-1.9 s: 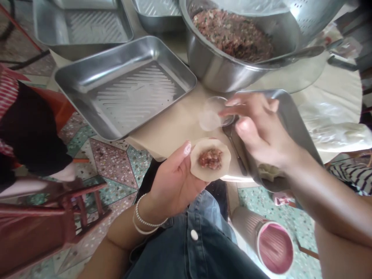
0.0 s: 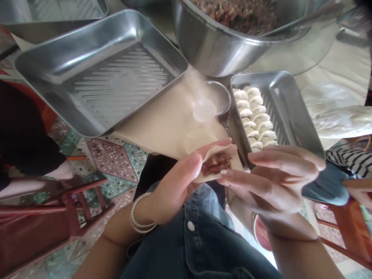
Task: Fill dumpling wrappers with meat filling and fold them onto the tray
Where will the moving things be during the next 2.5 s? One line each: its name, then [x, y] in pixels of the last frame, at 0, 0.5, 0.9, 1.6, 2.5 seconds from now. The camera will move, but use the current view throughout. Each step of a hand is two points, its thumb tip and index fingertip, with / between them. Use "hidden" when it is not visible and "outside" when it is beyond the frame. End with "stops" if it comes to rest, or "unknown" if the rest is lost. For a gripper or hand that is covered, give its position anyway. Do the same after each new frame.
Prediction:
dumpling wrapper with meat filling: [217, 163] [214, 160] [218, 149] [214, 153] [211, 162]
left hand: [201, 149]/[237, 142] [195, 147]/[233, 134] [193, 154]/[224, 131] [207, 162]/[212, 127] [227, 178]/[229, 142]
right hand: [226, 176]/[222, 177] [216, 167]/[213, 167] unknown

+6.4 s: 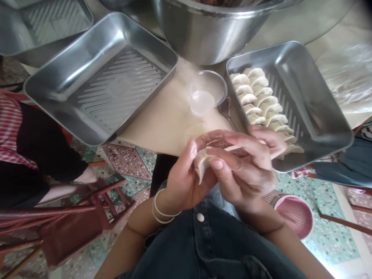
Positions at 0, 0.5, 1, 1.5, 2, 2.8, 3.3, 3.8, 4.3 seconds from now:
dumpling wrapper with meat filling: [205, 160] [203, 161] [210, 175] [215, 170] [304, 82] [269, 67] stops
round dumpling wrapper: hidden hidden hidden hidden [208, 137] [208, 137] [208, 137] [201, 138] [206, 162]
left hand: [194, 135]/[223, 134] [195, 138]/[219, 138] [206, 145]/[245, 153] [214, 143]/[235, 150] [178, 131]/[190, 126] [181, 132]/[180, 125] [193, 139]/[192, 124] [193, 134]/[195, 131] [203, 151]/[200, 129]
right hand: [218, 157]/[208, 153] [219, 173]/[219, 152] [218, 181]/[208, 175] [220, 173]/[213, 169] [317, 79]/[308, 79] [275, 61]/[269, 61] [270, 91]/[259, 85] [208, 137]/[207, 116] [212, 174]/[213, 174]

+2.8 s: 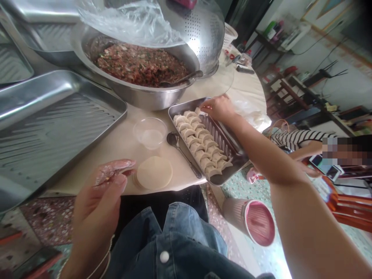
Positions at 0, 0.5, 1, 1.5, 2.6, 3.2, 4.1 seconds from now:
round dumpling wrapper: [155, 172] [155, 172] [151, 173] [152, 197] [130, 175] [127, 174] [126, 172]
long metal spoon: [181, 80] [181, 80] [181, 80] [181, 80] [181, 80] [158, 64] [180, 65]
left hand: [128, 173]/[127, 167] [148, 174]/[146, 160] [147, 170]/[149, 166] [156, 184]/[148, 166] [115, 168]/[134, 161] [113, 167]/[126, 157] [112, 166]/[127, 156]
right hand: [202, 108]/[200, 107] [192, 133]/[187, 129] [161, 170]/[158, 152] [163, 207]/[162, 208] [185, 98]/[205, 79] [161, 50]/[163, 64] [195, 44]/[190, 55]

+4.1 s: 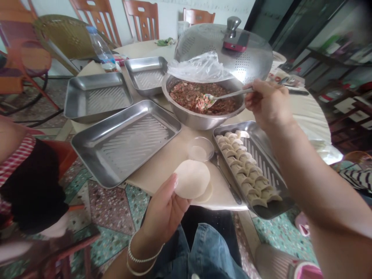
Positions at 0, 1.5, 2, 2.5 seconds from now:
round dumpling wrapper: [191, 179] [199, 184] [200, 183] [188, 181]
long metal spoon: [231, 95] [242, 184] [233, 151] [225, 116]
left hand: [176, 171]/[187, 166] [186, 176]/[207, 171] [183, 173]/[201, 168] [172, 174]/[186, 164]
right hand: [249, 79]/[243, 87] [274, 179]/[266, 181] unknown

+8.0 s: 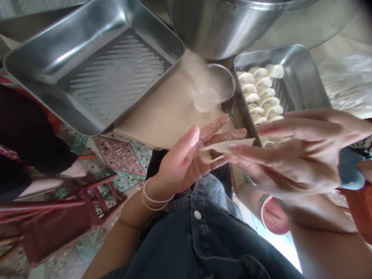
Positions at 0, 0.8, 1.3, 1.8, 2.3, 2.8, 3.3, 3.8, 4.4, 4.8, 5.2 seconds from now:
round dumpling wrapper: [224, 150] [211, 149] [200, 133] [209, 147] [202, 142] [220, 135] [233, 136] [218, 130] [229, 138] [221, 141] [227, 161]
left hand: [198, 124]/[234, 116] [191, 133]/[225, 115] [200, 145]/[202, 113] [218, 159]/[219, 123] [212, 148]/[220, 129] [215, 126]/[223, 120] [230, 129]/[236, 125] [220, 121]/[231, 123] [222, 140]/[230, 107] [209, 122]/[243, 117] [224, 141]/[271, 135]

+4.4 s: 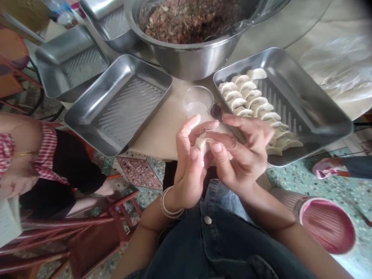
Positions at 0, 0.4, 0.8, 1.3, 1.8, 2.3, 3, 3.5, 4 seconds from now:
round dumpling wrapper: [206, 143] [205, 145] [207, 161] [218, 158] [268, 81] [262, 81] stops
round dumpling wrapper: hidden hidden [197, 141] [197, 141] [197, 141] [197, 141] [197, 146] [194, 151] [194, 161]
left hand: [195, 145]/[199, 120] [192, 132]/[216, 124] [197, 145]/[230, 136] [204, 135]/[241, 135] [182, 143]/[185, 126] [192, 143]/[190, 130] [194, 143]/[193, 131] [197, 151]/[194, 131] [202, 161]/[219, 142]
right hand: [215, 146]/[209, 135] [215, 150]/[215, 139] [221, 161]/[211, 159] [228, 161]/[215, 156] [282, 64]/[281, 79] [257, 80]/[252, 73] [205, 136]/[206, 135] [215, 164]/[210, 164] [220, 154]/[213, 154]

